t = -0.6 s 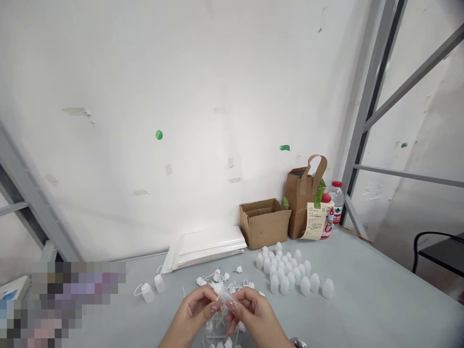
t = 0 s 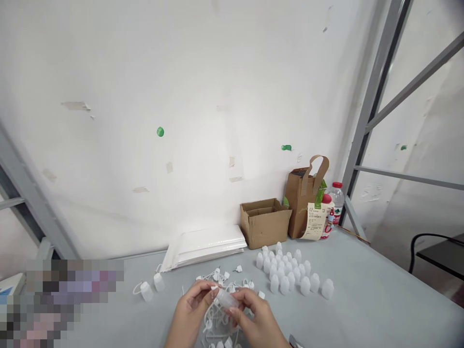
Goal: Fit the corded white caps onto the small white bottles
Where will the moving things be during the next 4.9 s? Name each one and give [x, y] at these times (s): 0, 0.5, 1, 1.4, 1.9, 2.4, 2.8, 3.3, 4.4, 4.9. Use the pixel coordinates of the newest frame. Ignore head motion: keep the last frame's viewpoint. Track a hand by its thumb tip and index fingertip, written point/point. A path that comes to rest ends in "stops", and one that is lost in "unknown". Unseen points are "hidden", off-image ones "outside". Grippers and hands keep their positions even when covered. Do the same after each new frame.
small translucent white bottle: [228, 300] [226, 300] [228, 306] [224, 310] [228, 304] [228, 301] [228, 300] [227, 301] hidden [130, 315]
white corded cap: [216, 291] [217, 291] [220, 294] [213, 300] [216, 296] [217, 293] [218, 293] [220, 295] hidden [130, 302]
left hand: [217, 288]/[218, 290] [218, 288]/[220, 292] [218, 287]/[219, 276] [204, 277]/[206, 273] [210, 281]/[213, 281] [210, 283]/[213, 281] [211, 283]/[214, 284] [213, 285]/[218, 286] unknown
right hand: [227, 306]/[230, 310] [227, 304]/[231, 308] [233, 292]/[227, 322] [229, 297]/[230, 320] [230, 292]/[234, 315] [232, 289]/[235, 312] [231, 291]/[236, 314] [233, 294]/[231, 315] [230, 301]/[223, 294] [230, 302]/[223, 295]

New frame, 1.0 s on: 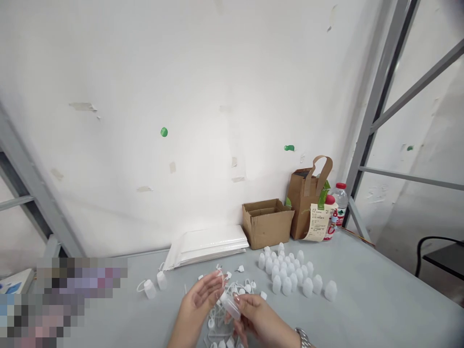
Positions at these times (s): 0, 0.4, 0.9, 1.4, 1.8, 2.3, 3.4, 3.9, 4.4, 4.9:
small translucent white bottle: [231, 305] [226, 309] [230, 303] [230, 301] [230, 299] [230, 300] hidden [134, 312] [135, 308] [136, 306]
white corded cap: [222, 294] [215, 299] [218, 295] [220, 292] [221, 293] [222, 294] hidden [133, 300] stops
left hand: [220, 286]/[221, 275] [207, 277]/[208, 273] [212, 281]/[216, 281] [212, 282]/[215, 281] [213, 282]/[216, 283] [215, 285]/[220, 285] unknown
right hand: [235, 292]/[229, 322] [231, 296]/[232, 320] [233, 291]/[236, 315] [234, 289]/[237, 312] [233, 291]/[238, 314] [235, 294]/[233, 314] [232, 300]/[225, 294] [232, 301]/[225, 294] [231, 303]/[225, 295] [266, 254]/[265, 250]

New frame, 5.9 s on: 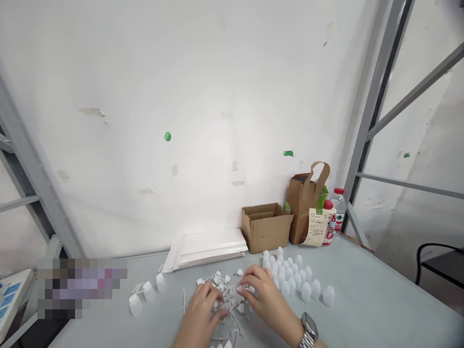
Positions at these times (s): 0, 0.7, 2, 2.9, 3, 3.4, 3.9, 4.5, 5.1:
small translucent white bottle: [246, 287] [247, 287] [232, 299] [229, 308] [229, 309] [229, 308] [231, 302] [230, 304] [228, 312]
white corded cap: hidden [213, 291] [213, 285] [220, 297] [220, 298] [221, 297] [226, 290] stops
left hand: [223, 310]/[225, 304] [214, 291]/[214, 299] [211, 283]/[208, 278] [219, 285]/[221, 285] [219, 286]/[219, 287] [221, 287]/[222, 293] [224, 297]/[230, 284] [225, 297]/[232, 290] [218, 296]/[232, 288]
right hand: [242, 287]/[240, 286] [246, 291]/[240, 289] [235, 309]/[231, 305] [229, 318]/[225, 310] [229, 320]/[224, 308] [229, 316]/[225, 308] [227, 307]/[225, 308] [225, 313]/[226, 313] [230, 312]/[223, 320]

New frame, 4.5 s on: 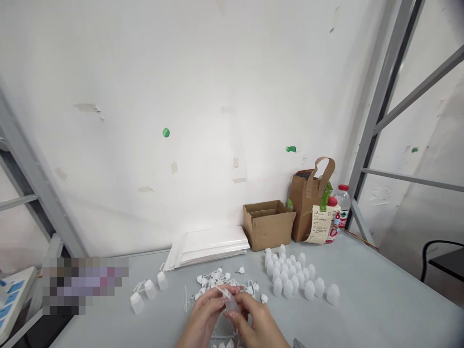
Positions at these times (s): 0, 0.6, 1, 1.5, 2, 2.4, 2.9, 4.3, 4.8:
right hand: [227, 312]/[227, 311] [231, 312]/[225, 319] [232, 307]/[225, 317] [236, 303]/[223, 314] [236, 305]/[221, 316] [235, 307]/[221, 318] [234, 308]/[222, 318] [227, 318]/[226, 308] [221, 326]/[226, 311]

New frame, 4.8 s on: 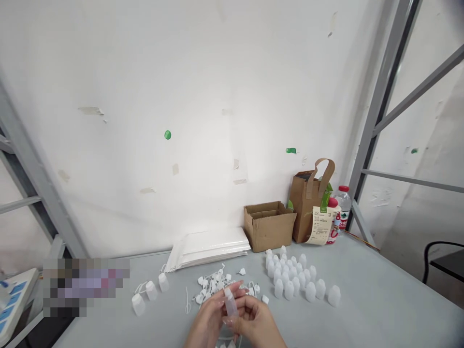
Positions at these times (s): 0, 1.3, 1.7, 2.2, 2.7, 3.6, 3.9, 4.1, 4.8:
small translucent white bottle: [231, 305] [232, 307] [231, 305] [240, 289] [240, 288] [234, 312] [232, 311] [233, 309] [237, 305]
white corded cap: [228, 292] [228, 294] [228, 290] [237, 276] [239, 274] [219, 295] [219, 299] [221, 299] [226, 292]
left hand: [224, 295]/[239, 284] [229, 296]/[237, 285] [224, 295]/[236, 280] [210, 279]/[215, 273] [210, 322]/[209, 319] [216, 288]/[207, 297] [217, 289]/[208, 297] [221, 290]/[214, 293] [226, 291]/[224, 282]
right hand: [222, 327]/[227, 312] [225, 321]/[226, 304] [225, 323]/[230, 312] [237, 300]/[234, 298] [237, 297]/[235, 294] [236, 325]/[237, 314] [240, 323]/[237, 318] [242, 318]/[238, 315] [248, 309]/[238, 308]

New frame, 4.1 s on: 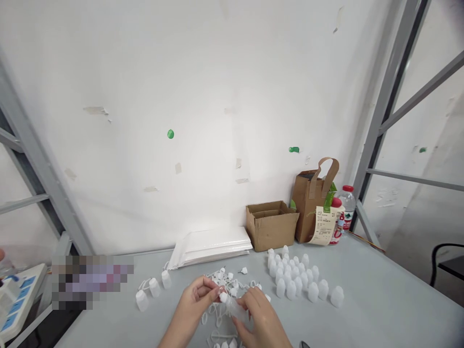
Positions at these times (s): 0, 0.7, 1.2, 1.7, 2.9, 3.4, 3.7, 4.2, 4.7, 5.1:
small translucent white bottle: [235, 307] [239, 304] [233, 302] [236, 301] [228, 308] [234, 303] [235, 304] [232, 298] stops
white corded cap: [223, 297] [228, 290] [226, 287] [225, 291] [220, 296] [223, 292] stops
left hand: [223, 288]/[217, 291] [228, 289]/[226, 280] [224, 287]/[224, 277] [224, 286]/[223, 282] [222, 293]/[219, 290] [224, 289]/[221, 287] [224, 291]/[223, 287] [222, 286]/[219, 279] stops
right hand: [244, 316]/[240, 314] [250, 308]/[240, 306] [233, 306]/[232, 318] [233, 308]/[235, 299] [233, 310]/[230, 321] [230, 311]/[234, 319] [231, 307]/[236, 315] [234, 298]/[233, 306] [244, 280]/[238, 315] [237, 298]/[239, 302]

